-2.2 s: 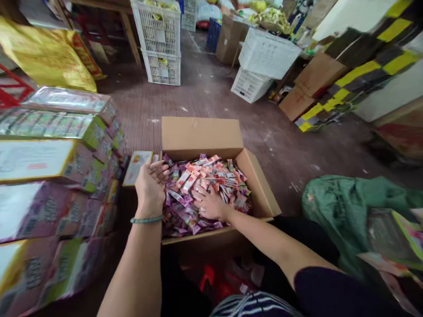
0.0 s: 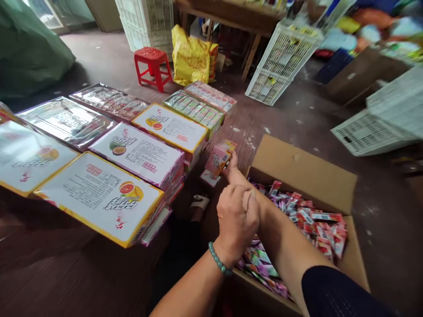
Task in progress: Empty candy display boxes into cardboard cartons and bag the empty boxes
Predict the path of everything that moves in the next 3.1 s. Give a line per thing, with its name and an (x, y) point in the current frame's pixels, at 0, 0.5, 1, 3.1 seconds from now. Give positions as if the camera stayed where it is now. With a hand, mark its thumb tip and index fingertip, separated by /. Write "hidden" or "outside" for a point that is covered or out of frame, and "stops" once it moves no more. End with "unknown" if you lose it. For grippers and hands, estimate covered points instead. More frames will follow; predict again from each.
pink and yellow grapefruit candy box: hidden hidden (407, 266) outside
left hand: (248, 194)/(254, 192) (339, 219)/(321, 194) (324, 238)/(305, 212) unknown

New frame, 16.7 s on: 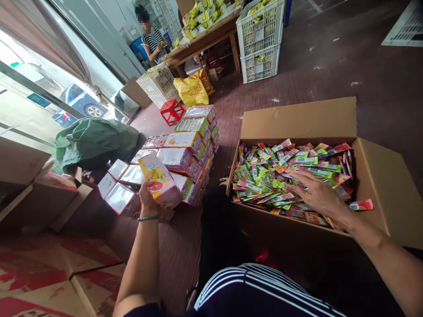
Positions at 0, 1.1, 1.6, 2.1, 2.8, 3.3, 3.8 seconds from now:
pink and yellow grapefruit candy box: (159, 182) (294, 185) (300, 187) (289, 192) (289, 169) (280, 159) (267, 152)
right hand: (286, 184)/(281, 178) (317, 150)/(318, 165) (311, 135)/(304, 151) (304, 161)/(304, 158) (310, 131)/(304, 153) unknown

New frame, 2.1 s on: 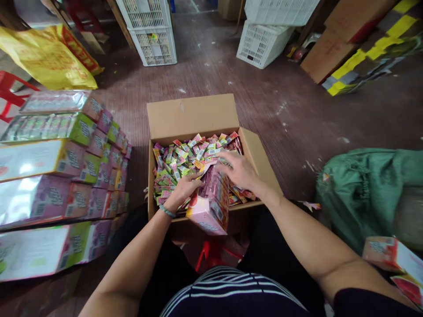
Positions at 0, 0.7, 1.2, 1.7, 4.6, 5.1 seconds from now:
pink and yellow grapefruit candy box: (210, 200) (203, 188) (196, 164) (182, 161) (198, 162) (205, 157)
right hand: (214, 167)/(213, 163) (211, 143)/(212, 162) unknown

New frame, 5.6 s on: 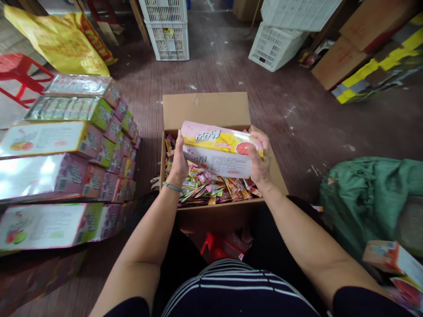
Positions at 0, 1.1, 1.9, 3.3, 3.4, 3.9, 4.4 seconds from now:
pink and yellow grapefruit candy box: (221, 150) (223, 142) (226, 129) (229, 138) (227, 134) (230, 137) (214, 140)
right hand: (261, 143)/(258, 127) (265, 140)/(236, 140) (274, 155)/(265, 135) (263, 168)/(249, 147) (264, 168)/(248, 147) (280, 129)/(246, 134) (254, 134)/(226, 138)

